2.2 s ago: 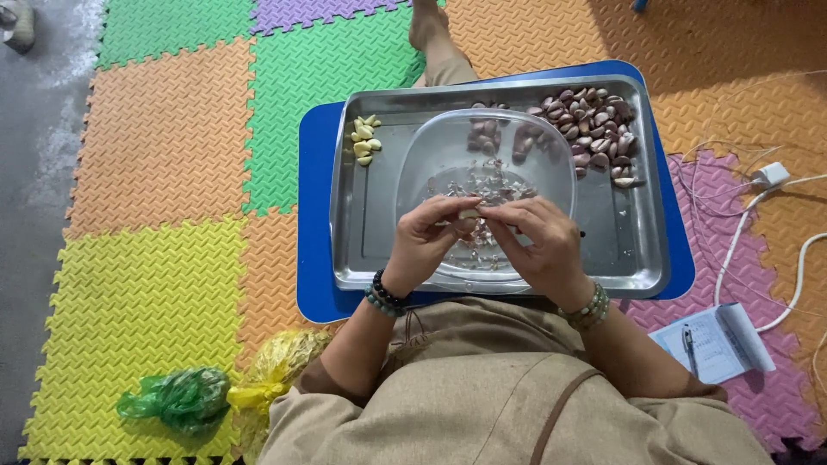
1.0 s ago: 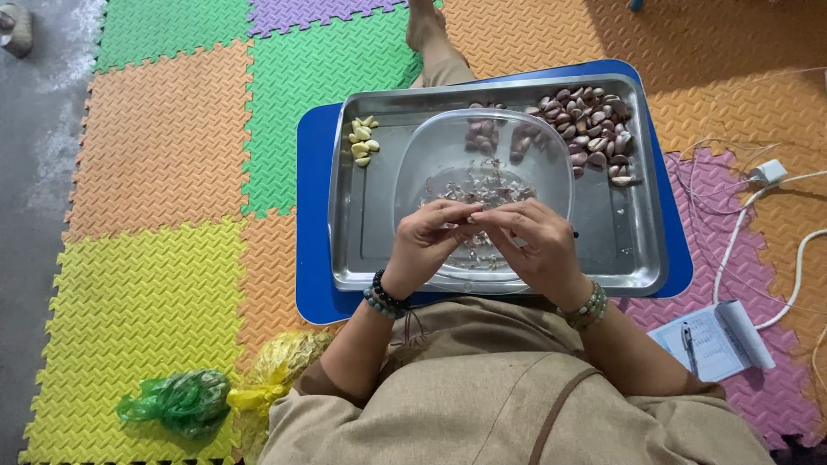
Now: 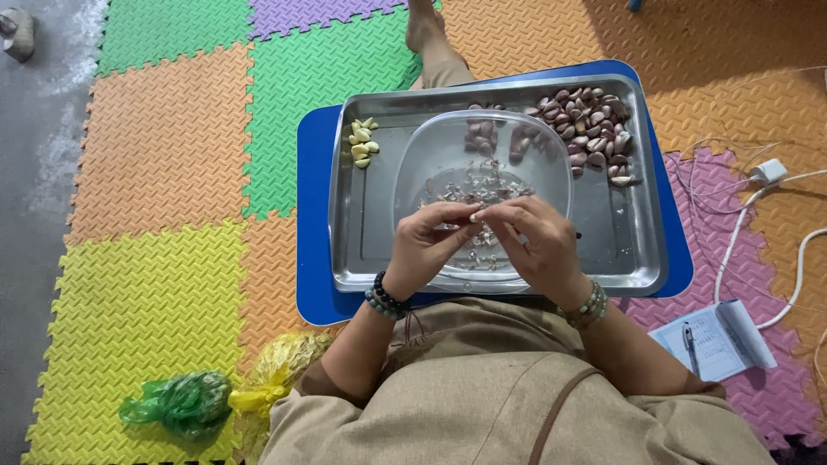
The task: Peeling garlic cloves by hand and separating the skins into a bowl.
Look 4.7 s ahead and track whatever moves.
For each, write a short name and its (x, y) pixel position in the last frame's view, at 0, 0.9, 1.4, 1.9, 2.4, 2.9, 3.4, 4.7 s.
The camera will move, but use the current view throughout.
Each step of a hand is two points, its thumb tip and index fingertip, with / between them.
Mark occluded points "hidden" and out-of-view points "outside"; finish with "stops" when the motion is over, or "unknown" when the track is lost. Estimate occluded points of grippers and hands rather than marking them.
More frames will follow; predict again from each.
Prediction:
pale garlic clove: (474, 217) (472, 212) (470, 215) (473, 216) (471, 216) (470, 215) (470, 214) (449, 196)
left hand: (477, 228)/(476, 207) (474, 223)/(473, 206) (477, 227)/(472, 209) (478, 229)/(472, 210) (479, 226)/(470, 214) (478, 222)/(467, 210) (476, 222)/(465, 210) (450, 204)/(445, 188)

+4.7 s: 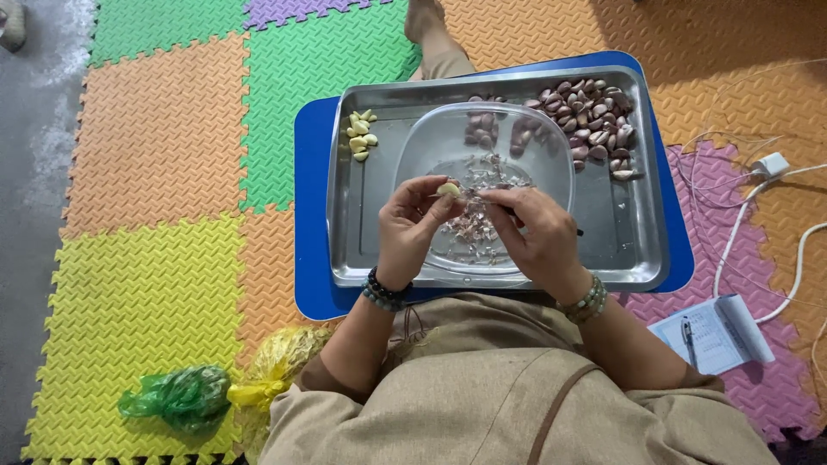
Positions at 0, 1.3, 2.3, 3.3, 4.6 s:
pale garlic clove: (448, 190) (470, 208) (462, 200) (455, 198) (472, 208)
left hand: (449, 198)/(444, 181) (476, 220)/(472, 201) (470, 210)/(462, 194) (462, 206)/(457, 189) (476, 216)/(472, 198)

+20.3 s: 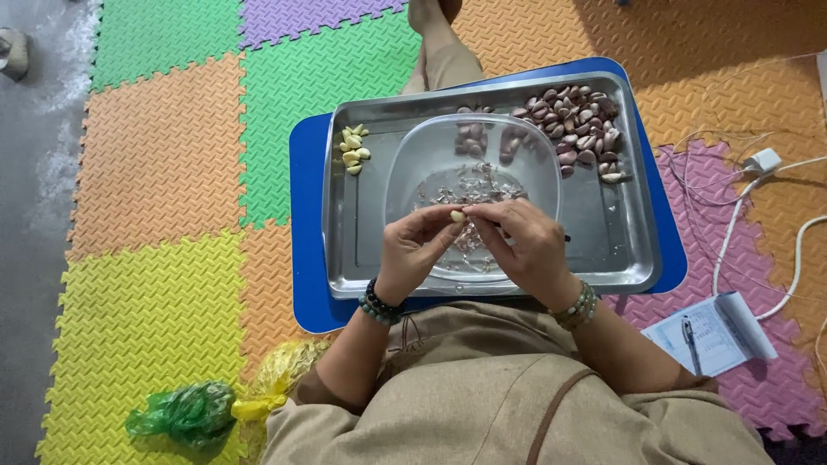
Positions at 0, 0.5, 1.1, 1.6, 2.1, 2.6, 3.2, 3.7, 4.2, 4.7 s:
pale garlic clove: (457, 216) (462, 219) (467, 223) (454, 213) (461, 216) (390, 174) (348, 156) (342, 169) stops
small black-handled knife: (567, 238) (571, 239) (575, 243) (572, 241) (574, 241) (624, 241) (707, 187) (702, 184) (512, 216) (495, 221)
purple-skinned garlic clove: hidden hidden hidden hidden hidden hidden (615, 168) (601, 158) (467, 211) (455, 215)
left hand: (464, 227)/(460, 208) (467, 231)/(460, 210) (473, 236)/(467, 218) (457, 220)/(456, 203) (459, 223)/(462, 197) (372, 180)/(382, 159) (346, 162)/(345, 152) (383, 173)/(382, 174) (458, 221)/(464, 200) (454, 224)/(462, 204)
right hand: (474, 219)/(468, 210) (477, 215)/(470, 207) (479, 209)/(475, 200) (481, 210)/(484, 203) (485, 210)/(478, 199) (502, 212)/(511, 185) (619, 168)/(620, 163) (600, 159)/(613, 154) (465, 222)/(470, 212) (463, 214)/(467, 209)

